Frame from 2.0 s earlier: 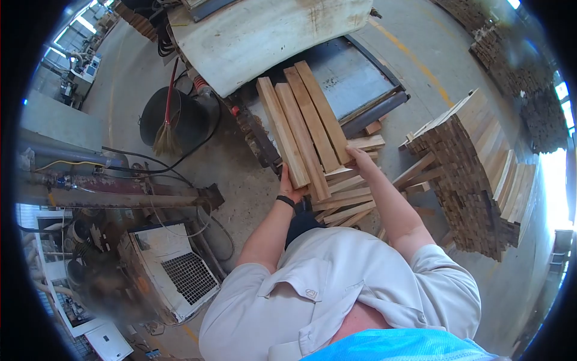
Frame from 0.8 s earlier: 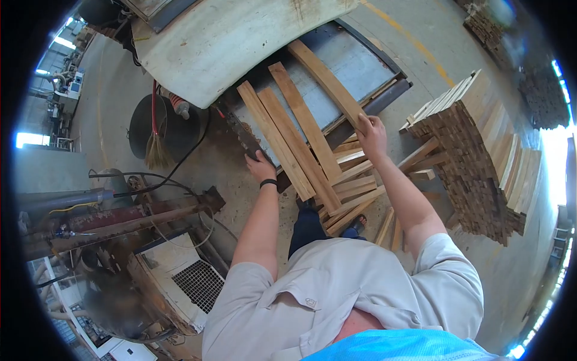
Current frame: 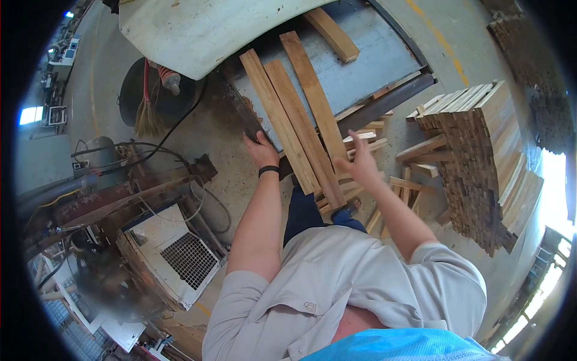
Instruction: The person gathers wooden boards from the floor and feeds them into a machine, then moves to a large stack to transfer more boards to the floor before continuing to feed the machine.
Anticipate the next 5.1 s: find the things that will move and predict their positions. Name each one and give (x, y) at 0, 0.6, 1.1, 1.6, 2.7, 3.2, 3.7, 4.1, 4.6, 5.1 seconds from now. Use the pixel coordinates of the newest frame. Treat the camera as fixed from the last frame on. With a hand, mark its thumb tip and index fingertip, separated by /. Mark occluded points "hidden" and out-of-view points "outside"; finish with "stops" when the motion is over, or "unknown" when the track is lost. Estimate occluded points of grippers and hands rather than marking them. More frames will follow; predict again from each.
wooden board: (315, 101) (316, 73) (284, 52) (284, 52) (284, 52) (284, 52) hidden hidden hidden hidden
wooden board: (305, 134) (305, 134) (305, 134) (339, 125) (305, 51) (304, 30) stops
wooden board: (279, 122) (279, 122) (280, 120) (286, 127) (275, 126) (310, 92) (289, 53) (285, 45) (288, 34) (288, 34)
right hand: (338, 157)/(351, 134) (346, 128)/(351, 104) (328, 167)/(333, 155) (365, 163)/(343, 164) (329, 87)/(338, 75) (354, 149)/(353, 143) (320, 64)/(332, 60) (302, 51)/(312, 46) (386, 188)/(382, 183) (428, 175)/(444, 168)

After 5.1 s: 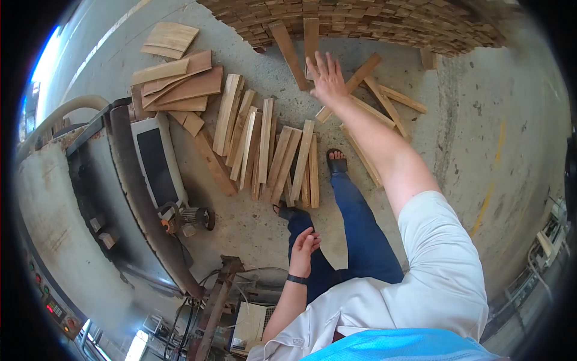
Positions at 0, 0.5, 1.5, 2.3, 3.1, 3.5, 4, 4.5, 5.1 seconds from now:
pale wooden board: (311, 41) (305, 49) (328, 68) (300, 184) (300, 196) (299, 197) stops
pale wooden board: (292, 82) (309, 57) (321, 71) (289, 162) (295, 175) (297, 177) (300, 180) (302, 179) (292, 185)
wooden board: (288, 54) (288, 54) (288, 54) (288, 54) (296, 70) (328, 88) (319, 100) (311, 105) (319, 132)
wooden board: (352, 84) (352, 84) (352, 84) (352, 84) (352, 84) (352, 84) (352, 84) (327, 87) (321, 103)
left hand: (310, 235)/(311, 229) (310, 218)/(312, 214) (323, 176)/(324, 172) (295, 180)/(311, 176) (291, 197)/(302, 194) (290, 199)/(302, 197) (290, 206)/(300, 207) (291, 208)/(302, 209) (300, 212)/(306, 212)
right hand: (314, 89)/(310, 57) (310, 44)/(305, 18) (335, 67)/(338, 51) (309, 207)/(302, 185) (287, 32)/(287, 21) (358, 104)/(360, 93) (318, 117)/(335, 120) (315, 117)/(330, 113) (331, 142)/(329, 149)

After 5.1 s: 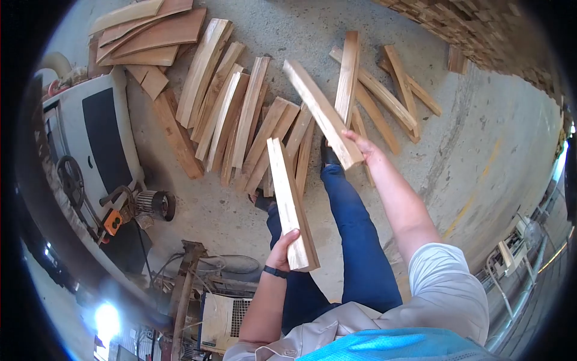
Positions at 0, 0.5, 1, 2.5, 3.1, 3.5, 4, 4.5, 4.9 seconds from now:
pale wooden board: (287, 204) (283, 175) (280, 226) (137, 348) (138, 340) (138, 340) (136, 339) stops
pale wooden board: (298, 204) (290, 172) (292, 224) (132, 346) (134, 338) stops
wooden board: (323, 113) (303, 163) (310, 216) (113, 331) (122, 311) (122, 311) (122, 311) (122, 311) (122, 330)
wooden board: (348, 79) (296, 165) (225, 303) hidden hidden hidden hidden hidden hidden
left hand: (297, 231)/(301, 225) (301, 210)/(282, 190) (306, 278)/(281, 238) (155, 360)/(148, 339) (162, 360)/(155, 329) (162, 360)/(155, 330) outside/(155, 329) (166, 358)/(156, 331) (164, 357)/(155, 331)
right hand: (342, 131)/(334, 138) (316, 183)/(303, 187) (331, 243)/(307, 236) (124, 344)/(127, 322) (93, 317)/(101, 301) (125, 337)/(131, 342) (79, 294)/(82, 272) unknown

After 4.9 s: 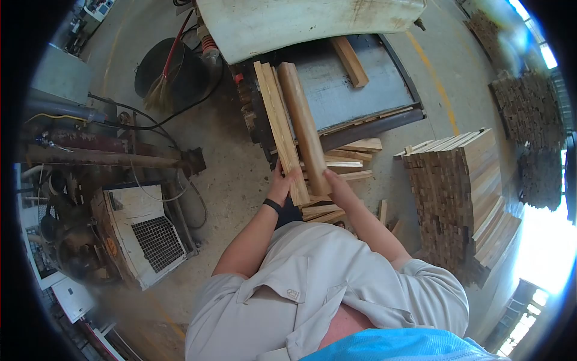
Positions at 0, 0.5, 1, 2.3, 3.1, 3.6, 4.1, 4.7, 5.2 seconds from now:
pale wooden board: (279, 134) (279, 135) (279, 134) (311, 131) (307, 125) (320, 114) (341, 102) (338, 61) (338, 57)
pale wooden board: (287, 132) (287, 134) (287, 133) (343, 118) (344, 122) (353, 111) (355, 100) (350, 58) (349, 54)
wooden board: (304, 128) (332, 126) (339, 111) (327, 47) hidden hidden hidden hidden hidden
left hand: (299, 168)/(286, 156) (299, 167)/(287, 157) (296, 170)/(281, 157) (311, 169)/(312, 167) (302, 163)/(321, 157) (318, 146)/(317, 145) (336, 142)/(334, 138) (288, 163)/(289, 157) (297, 172)/(299, 167)
right hand: (325, 173)/(321, 168) (359, 167)/(351, 167) (364, 165)/(360, 164) (367, 163)/(350, 159) (368, 165)/(360, 162) (367, 153)/(364, 148) (344, 158)/(367, 134) (344, 90)/(357, 69) (340, 78)/(352, 58)

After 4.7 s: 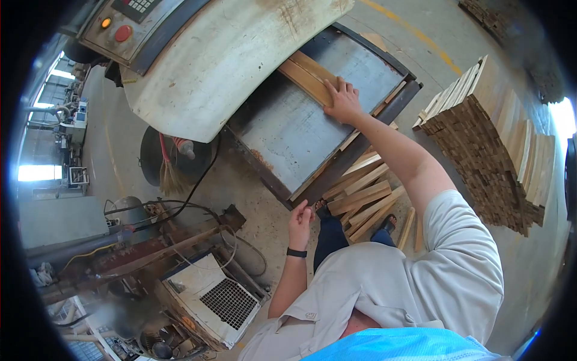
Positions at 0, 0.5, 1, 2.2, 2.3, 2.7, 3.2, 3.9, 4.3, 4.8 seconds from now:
pale wooden board: (305, 82) (303, 77) (328, 76) hidden hidden hidden hidden hidden hidden hidden
pale wooden board: (315, 72) (311, 68) (340, 73) hidden hidden hidden hidden hidden hidden hidden
pair of brown wooden boards: hidden hidden (397, 186) (366, 196) (367, 194) (381, 196) (366, 207) (357, 206) (356, 210) (355, 215)
knotty wooden board: hidden hidden (386, 200) (386, 200) (386, 200) (386, 200) (380, 204) (372, 200) (374, 197) (399, 192)
wooden board: hidden hidden hidden (367, 196) (367, 196) (367, 196) (367, 196) (367, 196) (365, 197) (387, 204)
left hand: (307, 209)/(306, 201) (320, 212)/(320, 204) (336, 219)/(335, 214) (340, 231)/(337, 231) (343, 229)/(341, 230) (361, 200)/(368, 213) (346, 211)/(355, 220) (337, 213)/(346, 222) unknown
right hand: (327, 108)/(328, 80) (317, 97)/(317, 70) (310, 102)/(321, 78) (378, 187)/(386, 181) (379, 186)/(385, 180) (370, 212)/(373, 204) (377, 199)/(386, 207) (369, 197)/(378, 200) (362, 193)/(380, 197) (383, 202)/(400, 201)

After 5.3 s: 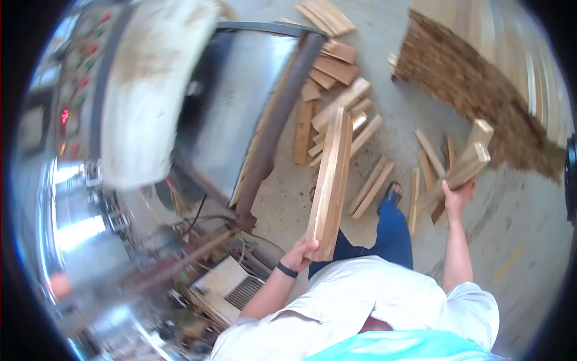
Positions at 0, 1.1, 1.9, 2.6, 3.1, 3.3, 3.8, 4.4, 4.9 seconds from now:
pair of brown wooden boards: (330, 185) (215, 176) (215, 176) (215, 176) (215, 176) (215, 176) (215, 176) (215, 176) (217, 170)
knotty wooden board: (469, 153) (335, 172) (304, 156) (283, 145) (259, 129) (255, 126) (254, 123) (238, 119) (198, 95)
wooden board: (455, 176) (290, 142) (268, 159) (254, 170) (243, 159) (248, 146) (255, 130) (246, 126) (199, 109)
left hand: (317, 243)/(323, 231) (267, 204)/(241, 193) unknown
right hand: (444, 182)/(474, 171) (273, 144)/(272, 95) unknown

